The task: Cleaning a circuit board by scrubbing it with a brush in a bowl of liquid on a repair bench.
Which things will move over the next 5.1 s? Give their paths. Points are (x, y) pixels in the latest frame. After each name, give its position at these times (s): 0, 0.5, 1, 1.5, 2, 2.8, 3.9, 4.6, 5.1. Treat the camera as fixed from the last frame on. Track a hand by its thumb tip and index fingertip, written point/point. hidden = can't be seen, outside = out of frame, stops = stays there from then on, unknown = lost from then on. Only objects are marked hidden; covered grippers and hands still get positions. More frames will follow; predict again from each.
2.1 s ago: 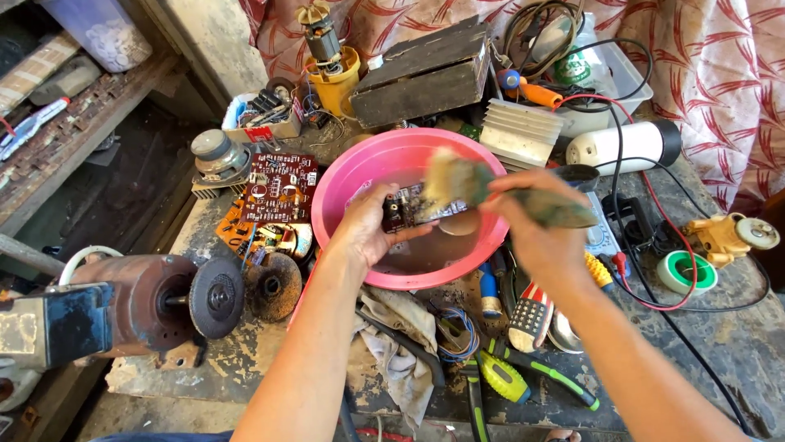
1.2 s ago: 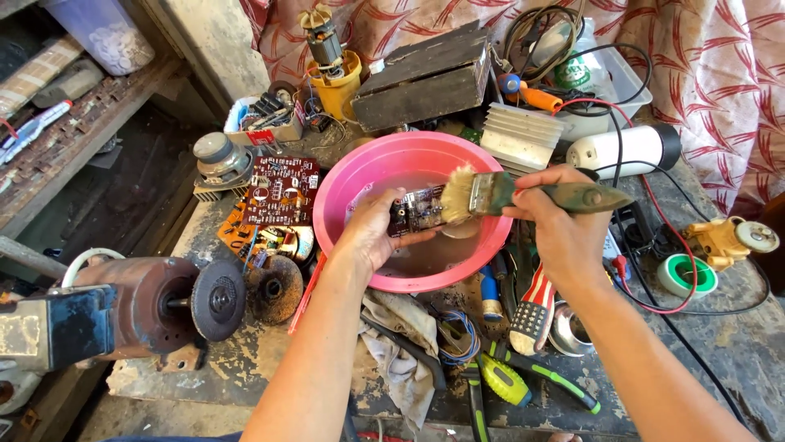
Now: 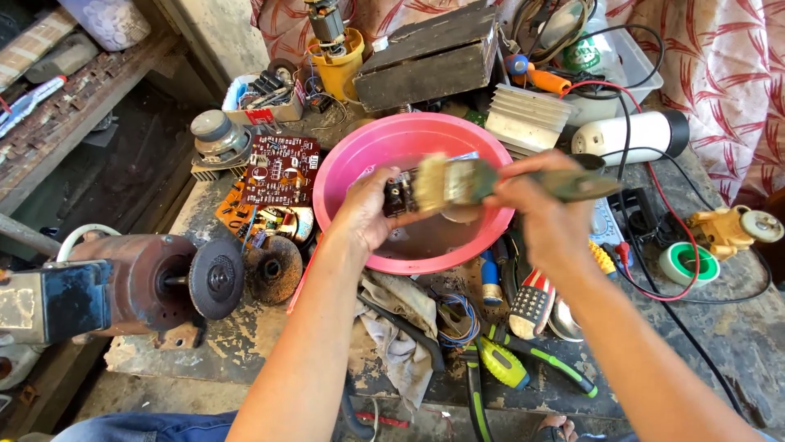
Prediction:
green-handled paintbrush: (505, 184) (537, 174) (540, 175) (520, 179) (494, 192) (508, 183) (520, 176) (502, 188) (526, 181)
left hand: (401, 165)/(398, 171) (402, 173)/(398, 175) (402, 171)/(398, 176) (400, 172)/(400, 176) (405, 170)/(408, 173) (406, 175)/(407, 177) (399, 172)/(399, 176) (405, 170)/(397, 175) (419, 221)/(405, 201)
right hand: (500, 182)/(501, 170) (530, 172)/(532, 161) (527, 171)/(529, 160) (511, 177)/(515, 164) (486, 192)/(492, 180) (503, 182)/(508, 170) (511, 174)/(516, 162) (488, 191)/(490, 175) (514, 184)/(514, 167)

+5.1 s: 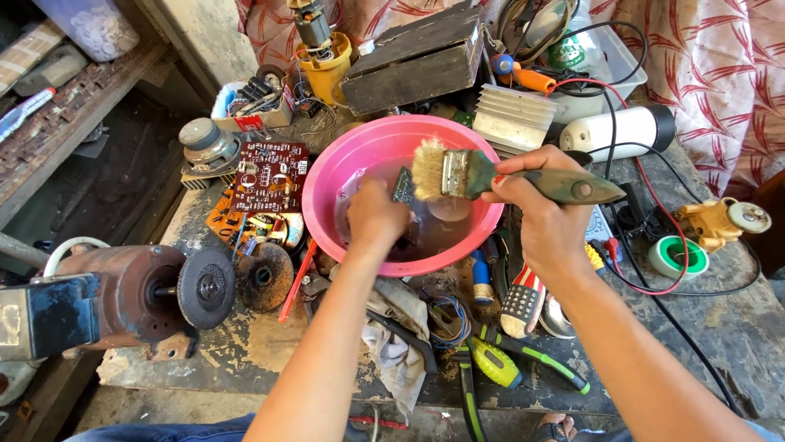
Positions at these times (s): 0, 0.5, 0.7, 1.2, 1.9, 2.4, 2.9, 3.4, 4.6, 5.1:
green-handled paintbrush: (509, 179) (483, 187) (503, 177) (515, 174) (510, 176) (507, 180) (493, 185) (468, 197) (518, 179) (505, 183)
long green circuit board: (404, 200) (413, 208) (419, 198) (422, 194) (425, 194) (426, 201) (421, 204) (418, 200) stops
left hand: (409, 222)/(394, 203) (401, 209)/(395, 180) (394, 204)/(396, 176) (396, 189)/(393, 174) (391, 182)/(399, 173) (383, 168)/(396, 184) (361, 168)/(374, 185) (364, 165)/(382, 181) (345, 177)/(375, 187) (351, 177)/(375, 188)
right hand: (497, 182)/(497, 165) (472, 188)/(473, 174) (491, 179)/(490, 165) (502, 174)/(502, 163) (498, 175)/(499, 159) (494, 181)/(495, 165) (483, 184)/(484, 170) (457, 201)/(458, 187) (508, 174)/(507, 163) (493, 183)/(494, 169)

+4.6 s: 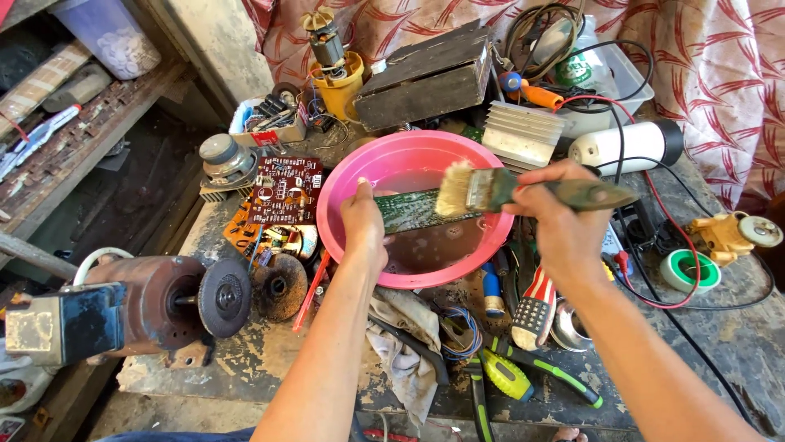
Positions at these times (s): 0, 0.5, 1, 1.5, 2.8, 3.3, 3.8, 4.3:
green-handled paintbrush: (527, 193) (515, 197) (495, 203) (477, 212) (502, 200) (483, 208) (472, 213) (485, 204)
left hand: (357, 190)/(386, 200) (363, 190)/(386, 201) (369, 186)/(383, 198) (378, 188)/(388, 198) (374, 187)/(386, 199) (384, 186)/(392, 200) (377, 191)/(385, 203) (385, 190)/(398, 200)
right hand: (517, 189)/(517, 177) (503, 197)/(504, 184) (484, 203)/(486, 189) (466, 211)/(467, 198) (490, 199)/(493, 187) (473, 209)/(476, 195) (458, 215)/(462, 202) (473, 207)/(476, 192)

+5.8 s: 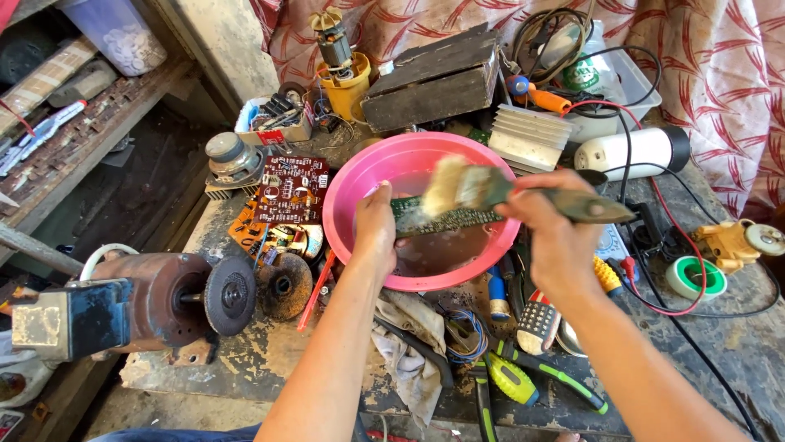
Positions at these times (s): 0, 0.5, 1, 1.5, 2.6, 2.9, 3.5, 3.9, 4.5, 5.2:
right hand: (511, 191)/(513, 180) (524, 192)/(526, 183) (525, 190)/(527, 179) (525, 188)/(529, 178) (500, 203)/(503, 190) (521, 193)/(523, 181) (518, 194)/(521, 183) (525, 192)/(527, 181) (501, 206)/(504, 194) (504, 199)/(508, 185)

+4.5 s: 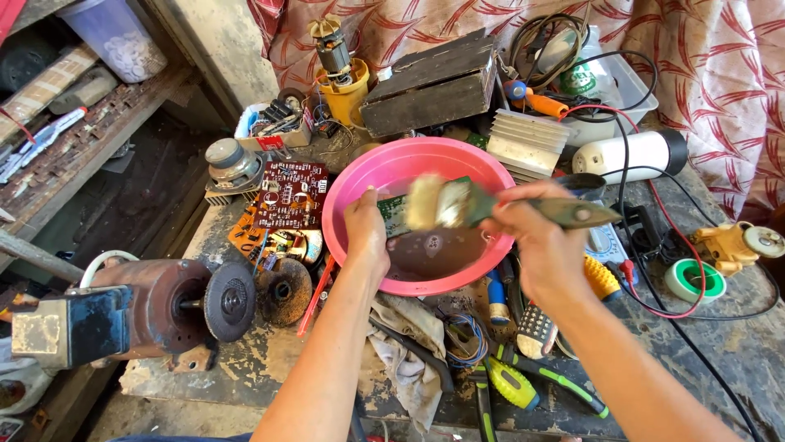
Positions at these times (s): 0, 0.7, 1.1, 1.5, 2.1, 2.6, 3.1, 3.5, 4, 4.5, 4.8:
green-handled paintbrush: (503, 207) (507, 201) (486, 212) (476, 219) (514, 200) (519, 201) (516, 201) (524, 198) (526, 197) (521, 198) (514, 200)
right hand: (495, 208)/(498, 196) (498, 201)/(503, 187) (479, 211)/(482, 196) (468, 218)/(470, 204) (505, 199)/(509, 188) (513, 198)/(516, 187) (509, 201)/(512, 188) (518, 195)/(521, 184) (518, 195)/(523, 184) (513, 198)/(515, 186) (505, 199)/(509, 184)

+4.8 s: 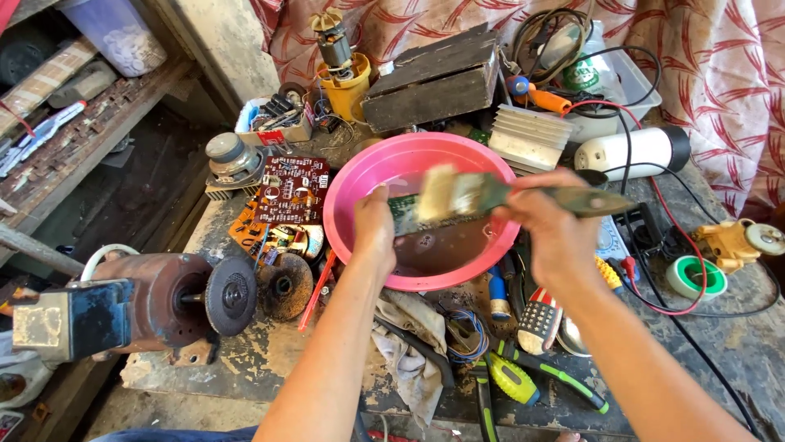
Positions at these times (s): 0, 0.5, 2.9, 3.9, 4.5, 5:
green-handled paintbrush: (518, 198) (528, 194) (470, 202) (514, 203) (491, 221) (502, 216)
right hand: (508, 196)/(513, 181) (520, 193)/(523, 180) (481, 201)/(485, 188) (512, 199)/(512, 198) (496, 216)/(494, 212) (507, 216)/(506, 209)

